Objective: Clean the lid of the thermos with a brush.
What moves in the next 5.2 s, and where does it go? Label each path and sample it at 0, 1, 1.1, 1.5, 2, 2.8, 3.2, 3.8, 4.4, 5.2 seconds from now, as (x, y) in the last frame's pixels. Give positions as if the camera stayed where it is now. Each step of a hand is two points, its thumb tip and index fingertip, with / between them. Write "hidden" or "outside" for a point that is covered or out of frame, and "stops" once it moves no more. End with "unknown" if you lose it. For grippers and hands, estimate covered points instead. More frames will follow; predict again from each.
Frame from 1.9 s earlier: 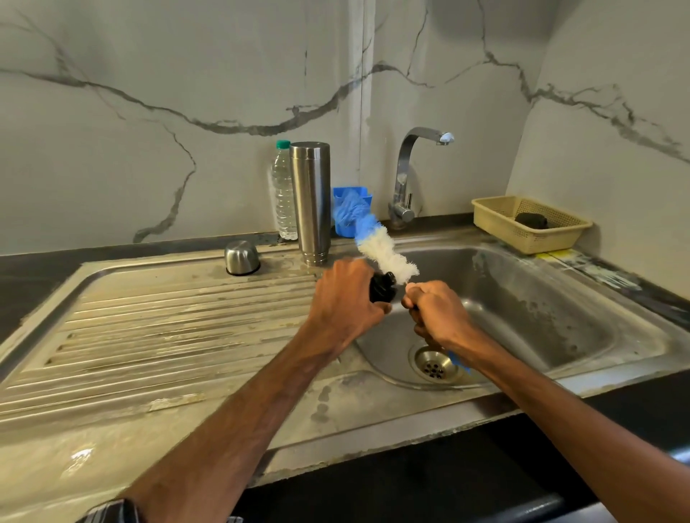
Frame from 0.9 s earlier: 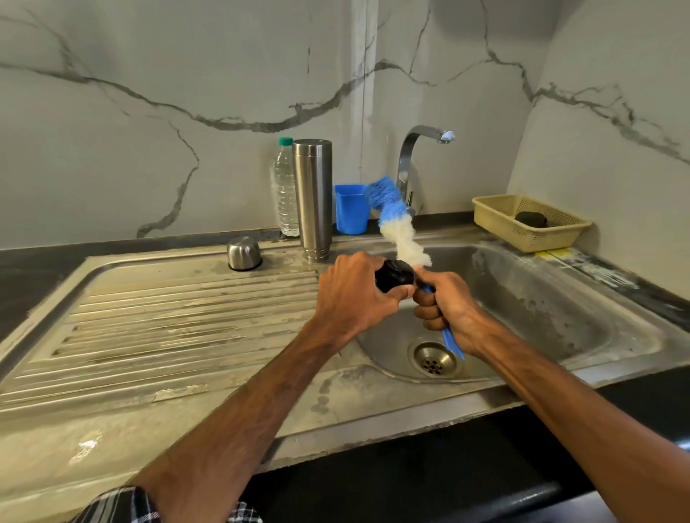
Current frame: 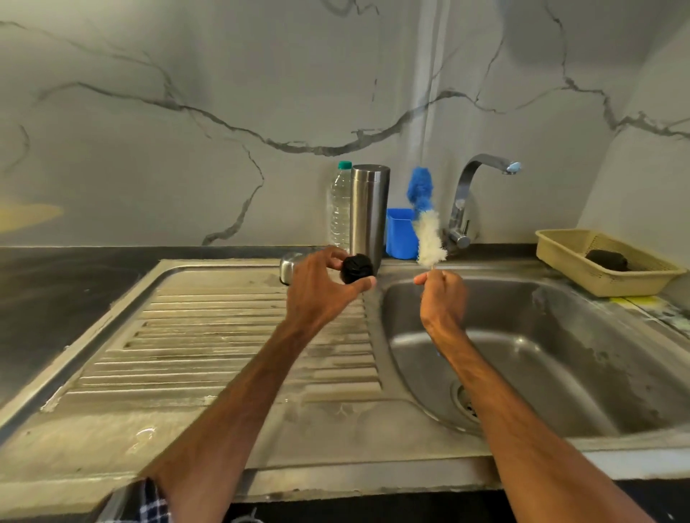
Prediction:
blue and white bottle brush: (429, 237) (426, 238) (428, 237) (444, 239) (489, 222) (449, 282) (445, 288) (452, 287) (440, 289) (430, 292)
black thermos stopper: (357, 270) (338, 264) stops
steel cup-shaped thermos lid: (290, 270) (298, 270) (299, 270) (301, 271) (394, 256) (362, 255) (375, 265) (380, 264) (374, 262) (366, 265)
left hand: (376, 278)/(348, 256) (339, 269)/(321, 248) (337, 266)/(312, 239) (310, 275)/(298, 256) (393, 245)/(391, 258) (352, 246)/(359, 257) (381, 254)/(384, 260) (383, 252)/(387, 258) (375, 248)/(378, 256) (367, 247)/(370, 260)
right hand: (433, 270)/(411, 278) (429, 270)/(408, 278) (430, 269)/(409, 277) (444, 273)/(423, 279) (502, 266)/(485, 265) (489, 304)/(482, 304) (487, 305)/(484, 292) (499, 304)/(492, 313) (491, 305)/(487, 323) (476, 323)/(483, 312)

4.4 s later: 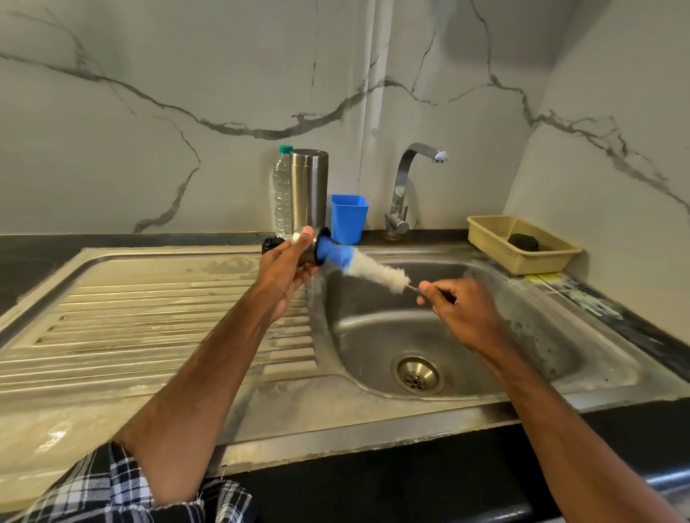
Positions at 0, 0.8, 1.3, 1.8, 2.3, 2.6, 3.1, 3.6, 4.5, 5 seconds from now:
blue and white bottle brush: (375, 271) (366, 274) (370, 272) (371, 278) (374, 275) (368, 279) (389, 263) (407, 256) (414, 256) (425, 255)
steel cup-shaped thermos lid: (310, 246) (304, 249) (303, 249) (305, 249) (306, 250) (305, 248) (309, 244) (318, 242) (327, 247) (325, 245)
left hand: (312, 232)/(317, 240) (305, 231)/(309, 244) (306, 234)/(310, 244) (309, 235)/(311, 245) (307, 233)/(311, 246) (307, 234)/(311, 245) (311, 232)/(316, 240) (320, 237)/(323, 241) (331, 239)/(330, 247) (331, 241)/(330, 246)
right hand: (420, 284)/(417, 301) (407, 301)/(414, 291) (405, 300)/(412, 294) (404, 301)/(411, 298) (407, 300)/(411, 291) (406, 296)/(407, 318) (429, 277)/(430, 266) (449, 265)/(448, 258) (456, 265)/(455, 254) (459, 264)/(458, 253)

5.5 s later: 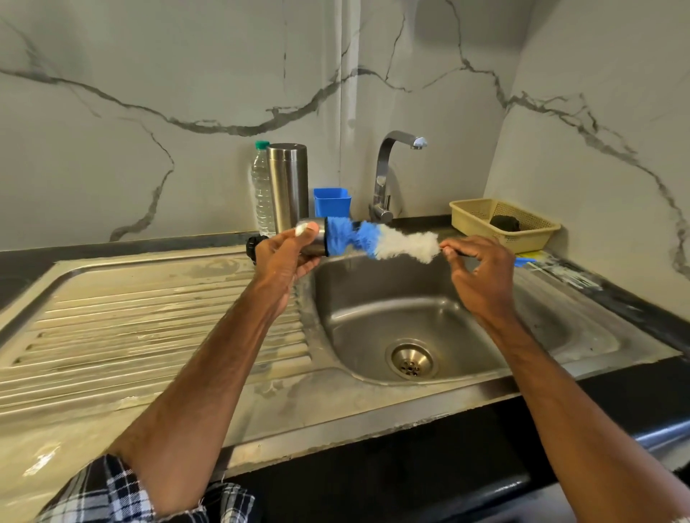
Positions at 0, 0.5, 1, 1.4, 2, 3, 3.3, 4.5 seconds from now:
blue and white bottle brush: (406, 244) (410, 243) (412, 217) (395, 221) (404, 213) (381, 238) (381, 242) (379, 261)
steel cup-shaped thermos lid: (312, 237) (301, 235) (370, 265) (381, 265) (387, 258) (345, 244) (335, 239) (308, 238)
left hand: (316, 232)/(314, 235) (303, 231)/(299, 235) (386, 273)/(365, 246) (400, 283)/(374, 243) (375, 257)/(376, 261) (334, 246)/(335, 244) (323, 240)/(325, 239) (298, 242)/(298, 242)
right hand: (444, 253)/(441, 239) (446, 250)/(446, 239) (430, 250)/(418, 257) (385, 269)/(390, 265) (402, 250)/(399, 265) (401, 265)/(401, 295) (402, 267)/(411, 296) (405, 279)/(420, 310)

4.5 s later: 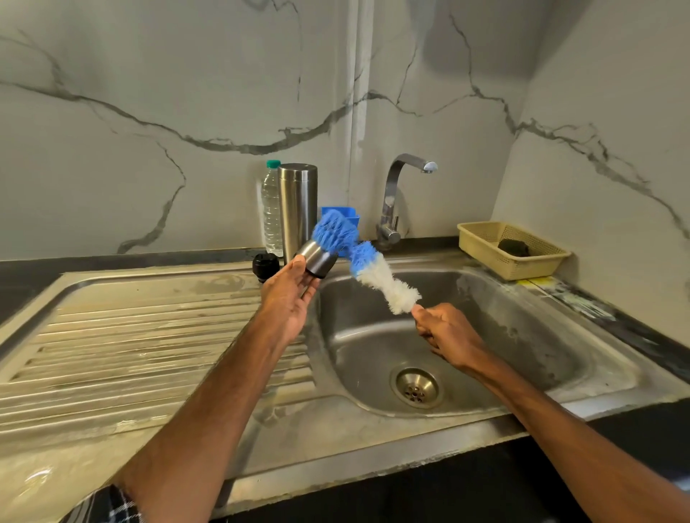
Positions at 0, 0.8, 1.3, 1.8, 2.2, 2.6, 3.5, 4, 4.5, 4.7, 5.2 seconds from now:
steel cup-shaped thermos lid: (316, 258) (318, 257) (318, 255) (314, 256) (315, 256) (316, 254) (344, 262) (346, 273) (312, 260) (314, 264) (314, 252)
left hand: (306, 262)/(305, 261) (308, 261)/(307, 262) (307, 258)/(307, 259) (303, 259)/(302, 262) (306, 260)/(305, 261) (306, 261)/(305, 262) (334, 264)/(335, 260) (342, 278)/(340, 273) (308, 265)/(305, 263) (312, 268)/(312, 265) (308, 262)/(309, 261)

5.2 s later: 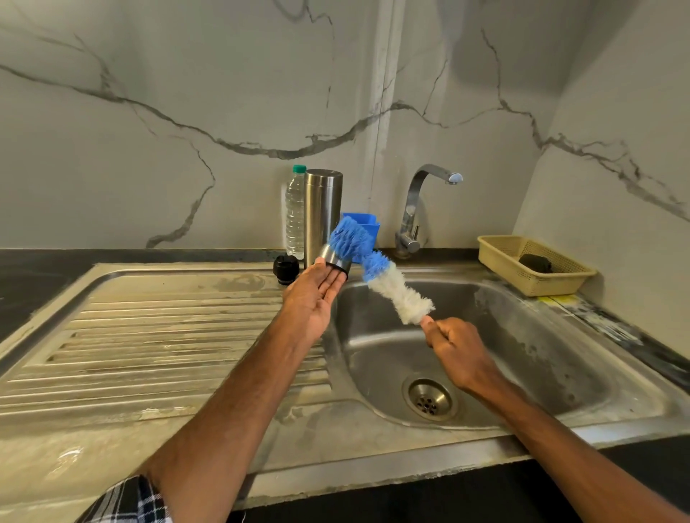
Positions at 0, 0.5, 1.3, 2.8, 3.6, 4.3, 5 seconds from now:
steel cup-shaped thermos lid: (336, 257) (328, 252) (327, 238) (329, 246) (324, 259) (327, 269) (332, 267)
left hand: (330, 266)/(331, 265) (327, 267)/(327, 261) (322, 257)/(326, 255) (312, 259)/(317, 247) (301, 258)/(320, 256) (310, 261)/(320, 266) (333, 265)/(331, 284)

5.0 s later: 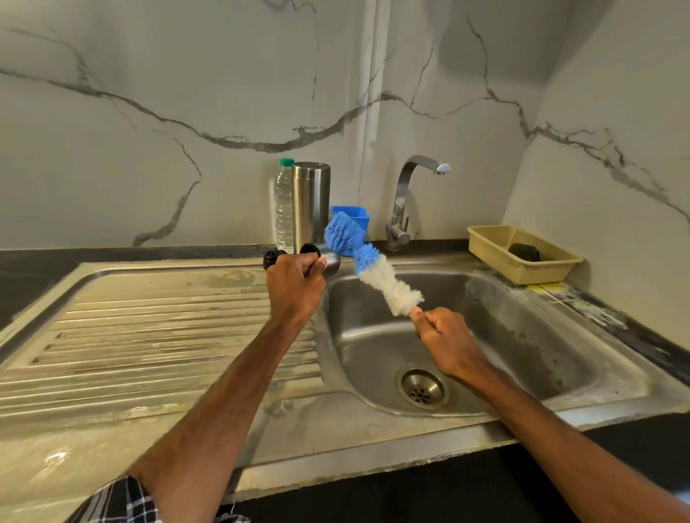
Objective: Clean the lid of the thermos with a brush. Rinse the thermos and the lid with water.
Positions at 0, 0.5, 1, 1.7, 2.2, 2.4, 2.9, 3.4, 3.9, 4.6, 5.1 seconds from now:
blue and white bottle brush: (390, 286) (379, 291) (390, 282) (382, 290) (401, 271) (387, 256) (351, 238) (362, 228) (374, 227) (382, 228) (370, 139)
steel cup-shaped thermos lid: (321, 260) (322, 264) (324, 254) (313, 254) (318, 247) (295, 241) (217, 257) (235, 253) (244, 263) (247, 275) (247, 275)
left hand: (323, 258)/(321, 277) (319, 260)/(318, 260) (314, 260)/(312, 261) (311, 262)/(313, 257) (309, 262)/(310, 259) (288, 249)/(288, 247) (211, 250)/(218, 251) (255, 237)/(231, 248) (263, 262)/(235, 244) (267, 259)/(243, 234) (313, 184)/(291, 151)
right hand: (412, 308)/(429, 343) (409, 309)/(429, 342) (414, 306)/(431, 342) (413, 308)/(428, 342) (423, 296)/(435, 330) (407, 284)/(413, 322) (363, 266)/(362, 302) (370, 260)/(364, 293) (378, 257)/(371, 291) (390, 261)/(382, 265) (406, 143)/(410, 137)

